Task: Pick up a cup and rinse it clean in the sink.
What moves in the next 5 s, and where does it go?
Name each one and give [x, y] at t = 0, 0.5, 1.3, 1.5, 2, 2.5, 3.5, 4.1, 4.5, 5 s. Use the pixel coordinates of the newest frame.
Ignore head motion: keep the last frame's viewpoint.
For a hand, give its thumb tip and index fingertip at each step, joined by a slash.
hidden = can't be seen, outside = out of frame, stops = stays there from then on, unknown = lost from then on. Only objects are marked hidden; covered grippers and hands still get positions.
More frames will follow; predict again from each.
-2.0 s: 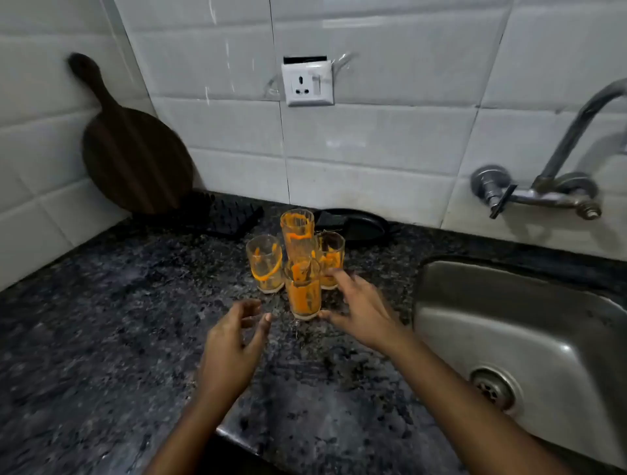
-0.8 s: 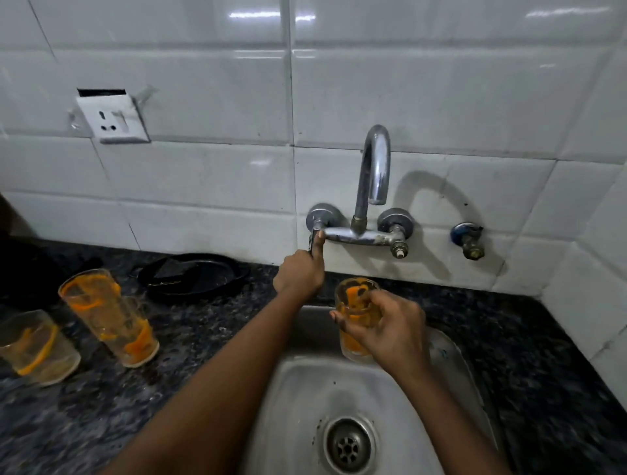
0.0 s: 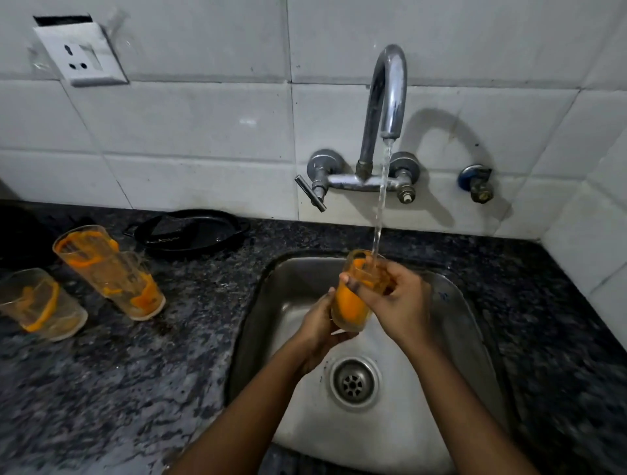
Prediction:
clear drinking glass: [357, 291] [367, 315] [373, 272] [369, 266] [358, 295] [373, 289] [375, 279] [373, 290] [377, 274] [388, 276]
left hand: [336, 287]/[351, 294] [324, 299]/[334, 316] [357, 301]/[378, 285] [364, 290]/[390, 270] [354, 250]/[362, 285] [381, 241]/[375, 265] [381, 290]/[403, 265] [356, 295]/[371, 303] [375, 294]/[401, 265] [372, 275]/[383, 264]
right hand: [341, 280]/[358, 262] [357, 285]/[348, 298] [370, 298]/[359, 245] [371, 290]/[361, 239] [339, 310]/[352, 250] [355, 322]/[368, 285] [377, 289]/[380, 247] [381, 331]/[366, 272] [381, 284]/[383, 242] [407, 270]/[395, 241]

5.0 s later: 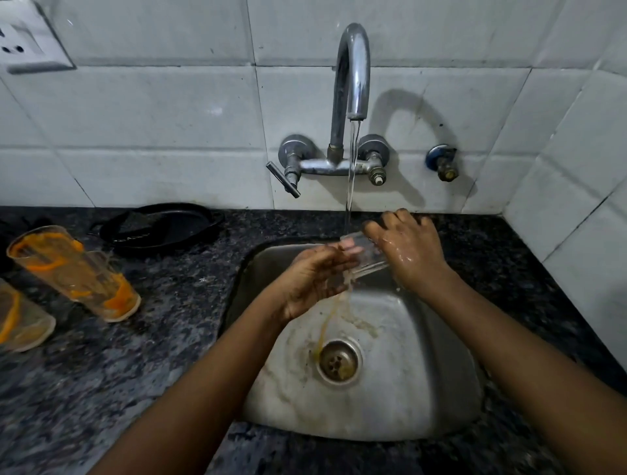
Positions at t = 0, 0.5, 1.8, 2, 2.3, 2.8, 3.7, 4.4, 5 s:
clear drinking glass: [364, 257] [356, 232] [365, 248] [366, 230] [354, 227] [352, 248] [356, 227] [365, 219] [353, 236]
left hand: [349, 257]/[359, 245] [353, 248]/[378, 233] [383, 206]/[359, 215] [380, 246]/[378, 243] [333, 238]/[359, 233] [338, 215]/[358, 232] [371, 182]/[361, 216] [368, 185]/[374, 200] [362, 185]/[357, 207]
right hand: [382, 250]/[370, 222] [362, 246]/[354, 202] [345, 263]/[340, 254] [350, 265]/[356, 226] [357, 240]/[355, 197] [374, 244]/[367, 210] [345, 254]/[361, 216] [365, 254]/[389, 207] [343, 261]/[365, 211]

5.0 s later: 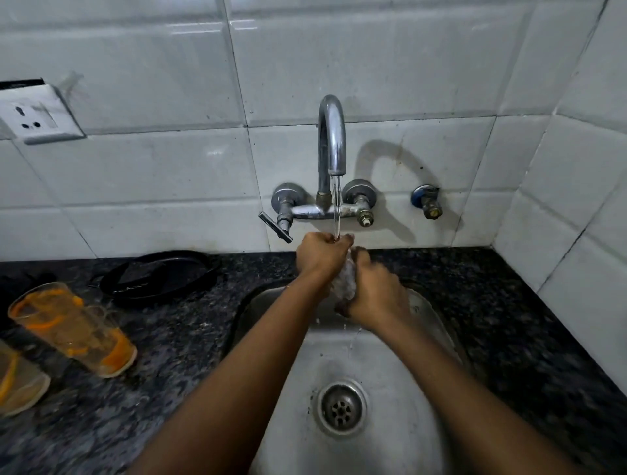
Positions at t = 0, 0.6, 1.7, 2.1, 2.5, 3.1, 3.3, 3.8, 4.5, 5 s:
clear drinking glass: [344, 278] [353, 271] [344, 266] [340, 271] [340, 266] [346, 282] [357, 265] [361, 263] [342, 260] [340, 260]
left hand: [349, 229]/[345, 251] [363, 223]/[356, 251] [332, 209]/[339, 240] [299, 198]/[324, 212] [318, 259]/[340, 264] [339, 267]/[344, 259] [352, 249]/[357, 238] [335, 227]/[340, 245] [355, 227]/[348, 220] [331, 299]/[353, 271]
right hand: [336, 303]/[355, 253] [327, 295]/[346, 259] [322, 300]/[344, 232] [331, 306]/[336, 261] [339, 273]/[341, 235] [340, 243]/[325, 260] [364, 224]/[352, 244] [345, 275]/[367, 232] [323, 296]/[331, 259] [349, 279]/[344, 232]

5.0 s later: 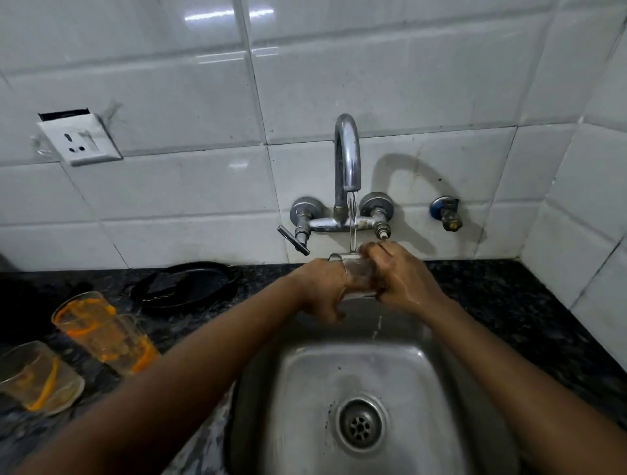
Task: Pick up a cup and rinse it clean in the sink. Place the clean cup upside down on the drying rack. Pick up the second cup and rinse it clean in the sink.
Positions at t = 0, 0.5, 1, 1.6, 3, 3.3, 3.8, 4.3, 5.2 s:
clear drinking glass: [357, 273] [361, 283] [356, 292] [365, 290] [98, 268] outside outside [2, 281] [10, 285]
left hand: [348, 312]/[370, 284] [345, 242]/[363, 262] [307, 230]/[303, 247] [302, 258]/[300, 263] outside outside outside outside outside
right hand: [365, 292]/[360, 245] [365, 304]/[366, 242] [343, 314]/[342, 280] [362, 319]/[363, 271] [60, 297]/[74, 247] outside outside outside outside

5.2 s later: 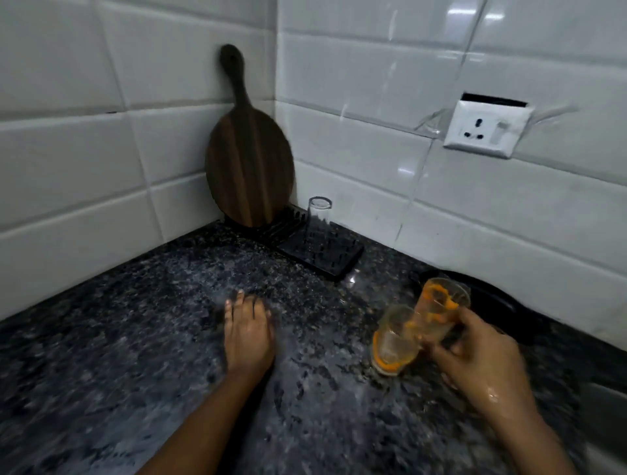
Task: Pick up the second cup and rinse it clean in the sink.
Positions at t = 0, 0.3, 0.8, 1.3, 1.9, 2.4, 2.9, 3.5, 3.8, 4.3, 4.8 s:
clear drinking glass: hidden [472, 355] [481, 364] outside outside outside outside outside outside outside outside
left hand: [268, 315]/[262, 314] [383, 399]/[365, 421] [484, 442]/[470, 465] outside outside outside outside outside outside outside outside
right hand: [415, 342]/[436, 327] [437, 392]/[466, 395] [504, 395]/[523, 400] outside outside outside outside outside outside outside outside

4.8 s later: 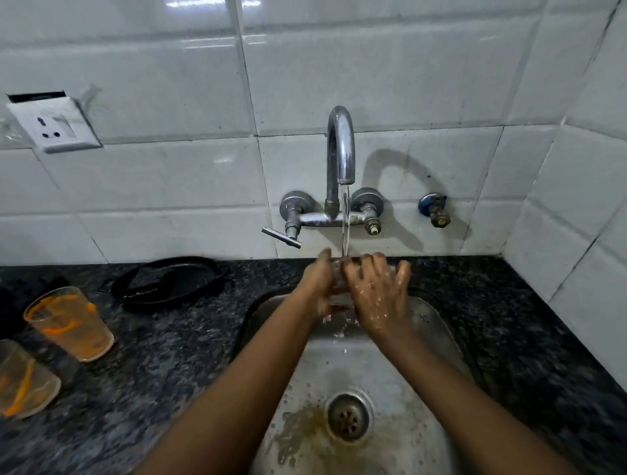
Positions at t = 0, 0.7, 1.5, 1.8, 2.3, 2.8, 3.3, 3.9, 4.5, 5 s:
clear drinking glass: [342, 279] [357, 283] [361, 279] [352, 293] [352, 293] [356, 277] [360, 279] [352, 277] [353, 277] [349, 287]
left hand: [335, 248]/[360, 269] [356, 240]/[351, 261] [359, 298]/[377, 288] [339, 236]/[355, 260] [357, 241]/[354, 268] [358, 228]/[354, 247] [368, 225]/[365, 252] [333, 288]/[362, 279] [346, 222]/[355, 252] [356, 233]/[354, 265]
right hand: [353, 318]/[352, 266] [342, 313]/[351, 282] [361, 297]/[366, 257] [353, 308]/[352, 244] [348, 315]/[360, 256] [347, 305]/[368, 262] [342, 303]/[366, 269] [357, 294]/[354, 245] [339, 299]/[357, 228] [327, 311]/[347, 262]

